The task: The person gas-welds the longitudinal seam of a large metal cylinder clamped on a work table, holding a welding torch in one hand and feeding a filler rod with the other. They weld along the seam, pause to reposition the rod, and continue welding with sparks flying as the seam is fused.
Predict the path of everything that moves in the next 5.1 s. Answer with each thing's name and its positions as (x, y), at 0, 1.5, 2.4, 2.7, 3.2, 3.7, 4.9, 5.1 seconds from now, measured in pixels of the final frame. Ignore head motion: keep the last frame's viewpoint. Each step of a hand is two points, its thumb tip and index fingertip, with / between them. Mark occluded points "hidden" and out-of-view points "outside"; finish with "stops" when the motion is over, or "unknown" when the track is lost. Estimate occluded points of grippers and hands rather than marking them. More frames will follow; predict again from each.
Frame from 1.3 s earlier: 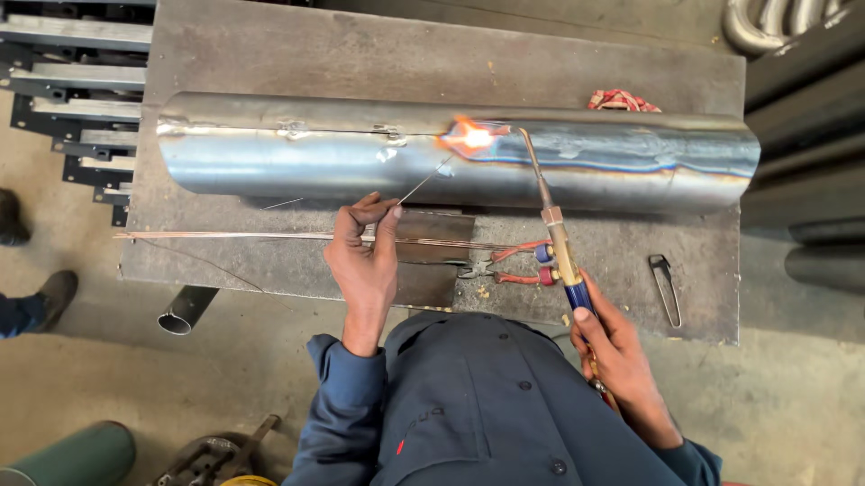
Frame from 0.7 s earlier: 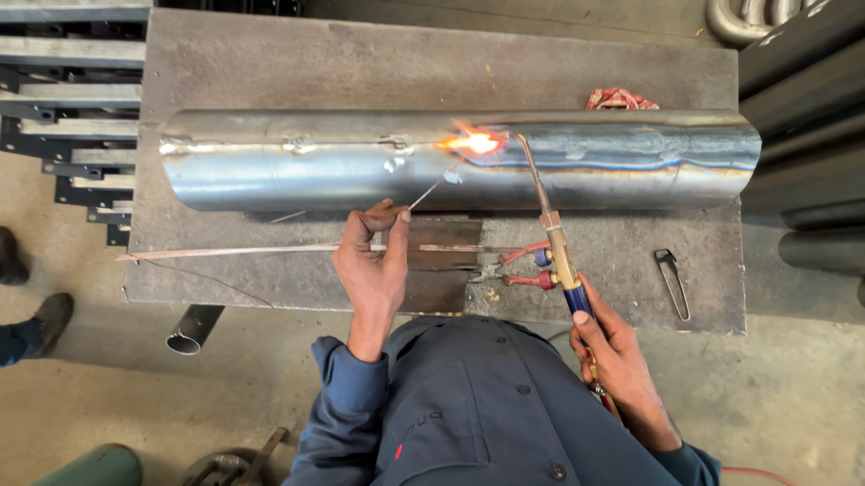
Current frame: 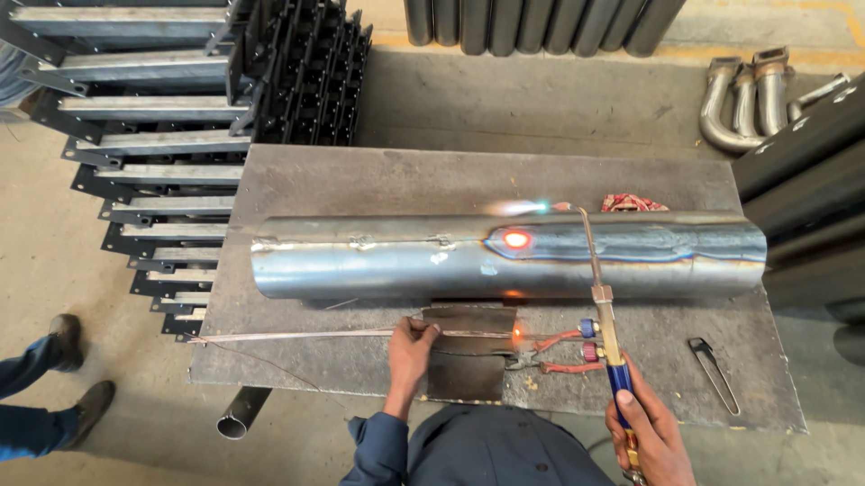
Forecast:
gas welding torch with blue handle: (607, 328) (683, 411) (657, 333) (637, 331) (642, 333) (727, 318) (839, 289) (855, 296)
short filler rod stub: (473, 332) (525, 369) hidden hidden hidden hidden hidden hidden
long thin filler rod: hidden (372, 355) (257, 335) (292, 333) (291, 327) hidden outside outside
left hand: (437, 327)/(428, 331) (393, 349)/(400, 350) (287, 334)/(281, 335) (294, 328)/(278, 332) (332, 330)/(324, 332) (385, 344)/(380, 348) outside outside
right hand: (623, 394)/(620, 354) outside/(695, 447) (673, 408)/(668, 364) (654, 404)/(653, 361) (652, 395)/(650, 349) (762, 378)/(745, 331) outside outside

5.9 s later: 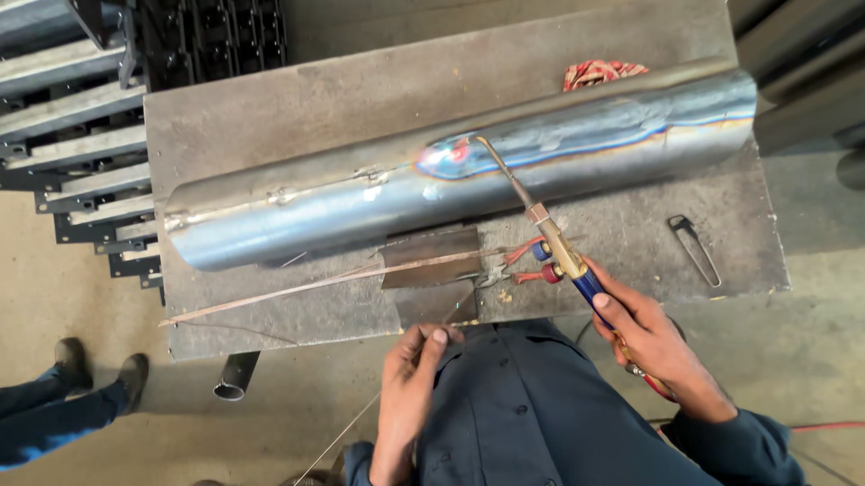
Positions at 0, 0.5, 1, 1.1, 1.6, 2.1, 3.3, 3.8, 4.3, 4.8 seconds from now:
gas welding torch with blue handle: (558, 247) (639, 227) (691, 191) (683, 186) (658, 158) (698, 168) (712, 164) (710, 119) (718, 159) (726, 200)
long thin filler rod: (385, 389) (476, 343) (573, 251) (568, 240) (540, 285) (502, 344) (534, 226) hidden hidden hidden
left hand: (438, 336)/(451, 342) (630, 265)/(643, 261) (695, 212)/(704, 235) (693, 205)/(704, 228) (618, 201)/(622, 175) (559, 253)/(565, 238) (704, 190)/(714, 197) (694, 170)/(699, 185) (684, 184)/(679, 179) (705, 237)/(717, 231)
right hand: (598, 301)/(585, 264) (682, 286)/(663, 250) (738, 250)/(707, 216) (729, 244)/(701, 212) (706, 192)/(687, 158) (763, 211)/(731, 181) (785, 220)/(748, 186) unknown

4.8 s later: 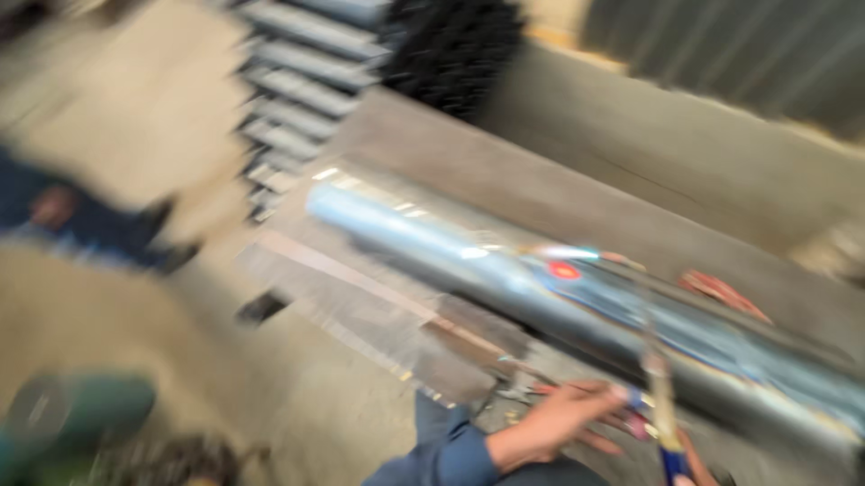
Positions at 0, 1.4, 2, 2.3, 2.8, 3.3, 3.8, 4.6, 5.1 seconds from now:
gas welding torch with blue handle: (661, 398) (659, 408) (652, 413) (651, 395) (637, 384) (639, 388) (650, 391) (659, 391) (665, 390)
long thin filler rod: hidden (448, 354) (572, 417) (583, 417) (598, 417) (613, 418) (598, 409) (585, 405) (576, 403)
left hand: (617, 394)/(634, 405) (477, 338)/(484, 335) (627, 431)/(639, 434) (616, 405)/(627, 417) (603, 397)/(616, 416) (610, 401)/(628, 419) (626, 407)/(635, 428) unknown
right hand: (669, 464)/(665, 422) (688, 485)/(680, 435) outside/(677, 441) (694, 476)/(676, 426) (680, 465)/(663, 420) (675, 473)/(660, 423) (684, 475)/(668, 428) unknown

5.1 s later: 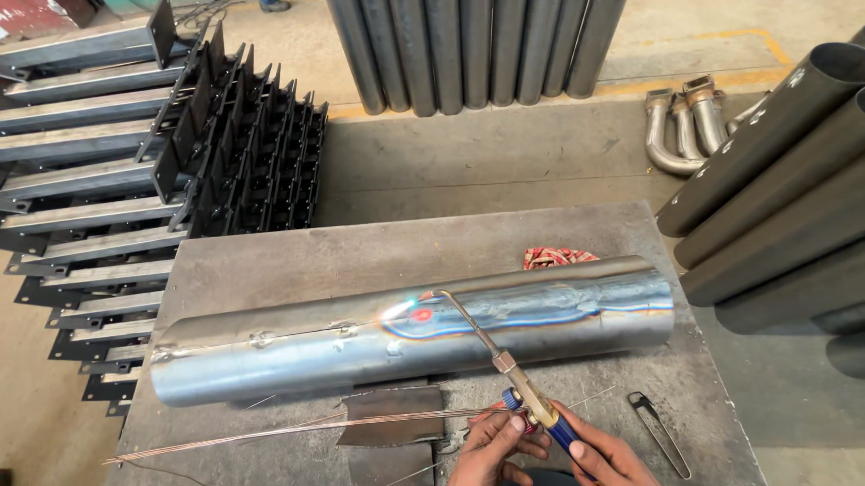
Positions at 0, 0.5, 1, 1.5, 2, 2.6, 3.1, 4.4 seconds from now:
gas welding torch with blue handle: (527, 392) (529, 398) (539, 398) (551, 394) (577, 370) (556, 381) (557, 376) (557, 373)
long thin filler rod: (473, 451) (475, 443) (478, 450) (477, 452) outside (331, 480) (341, 479) (338, 464)
left hand: (516, 419)/(538, 420) (503, 403)/(528, 403) (517, 408)/(538, 411) (526, 408)/(547, 407) (402, 448)/(417, 430) (341, 459)/(343, 450) (366, 432)/(361, 429) (363, 420)/(360, 415)
right hand: (571, 449)/(548, 411) (579, 450)/(554, 415) (586, 453)/(561, 413) (599, 451)/(573, 408) (618, 424)/(601, 389) (602, 433)/(582, 392) (602, 426)/(584, 390) (604, 425)/(587, 387)

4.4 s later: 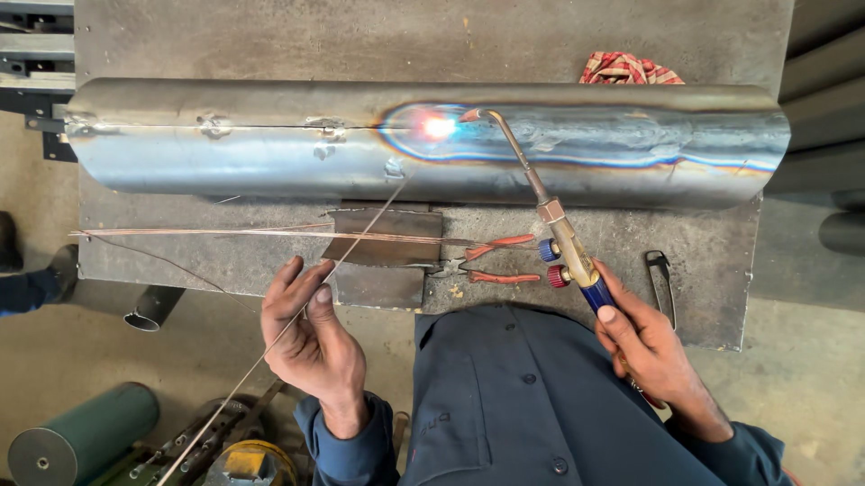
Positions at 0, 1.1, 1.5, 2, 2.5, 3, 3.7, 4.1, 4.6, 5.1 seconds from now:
gas welding torch with blue handle: (568, 244) (556, 254) (555, 257) (551, 257) (547, 256) (545, 257) (540, 252) (536, 248) (530, 242) (524, 240)
long thin filler rod: (283, 332) (293, 321) (295, 324) (292, 327) (282, 322) (283, 322) (276, 317) (270, 309) (259, 304) (252, 299)
left hand: (318, 283)/(313, 278) (323, 276)/(304, 297) (323, 280)/(303, 301) (320, 281)/(302, 301) (311, 276)/(293, 297) (312, 273)/(296, 295) (310, 266)/(292, 285) (302, 259)/(283, 282) (296, 250)/(278, 269) (292, 243)/(273, 262)
right hand: (604, 312)/(597, 264) (590, 317)/(582, 270) (589, 320)/(581, 275) (584, 320)/(576, 274) (581, 321)/(573, 275) (577, 320)/(570, 275) (573, 316)/(564, 270) unknown

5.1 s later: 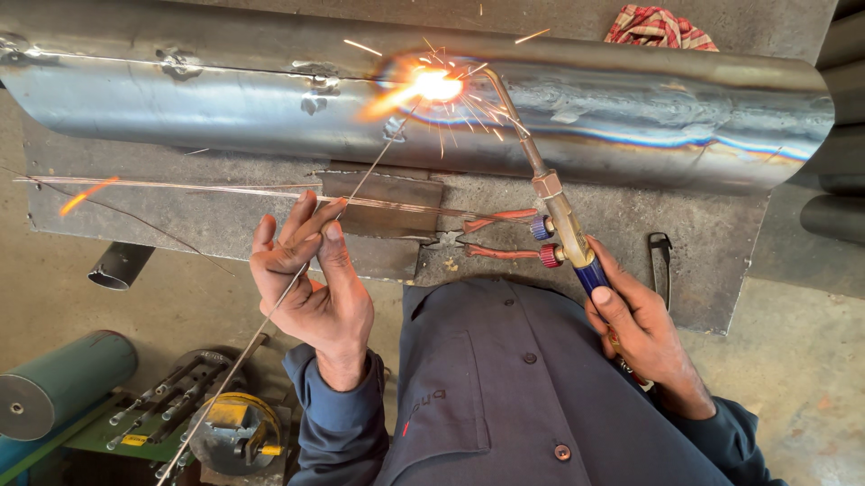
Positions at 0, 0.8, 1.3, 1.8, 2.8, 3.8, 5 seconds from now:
long thin filler rod: (291, 286) (267, 302) (281, 304) (259, 319) (269, 308) (268, 300) (263, 291)
left hand: (331, 224)/(312, 245) (318, 236)/(301, 240) (312, 264)/(303, 251) (284, 282)/(265, 296) (293, 265)/(274, 290) (297, 253)/(274, 277) (290, 243)/(269, 263)
right hand: (596, 290)/(587, 241) (606, 296)/(586, 249) (610, 303)/(590, 254) (596, 302)/(586, 251) (592, 296)/(584, 247) (588, 290)/(579, 242) (588, 289)/(578, 240)

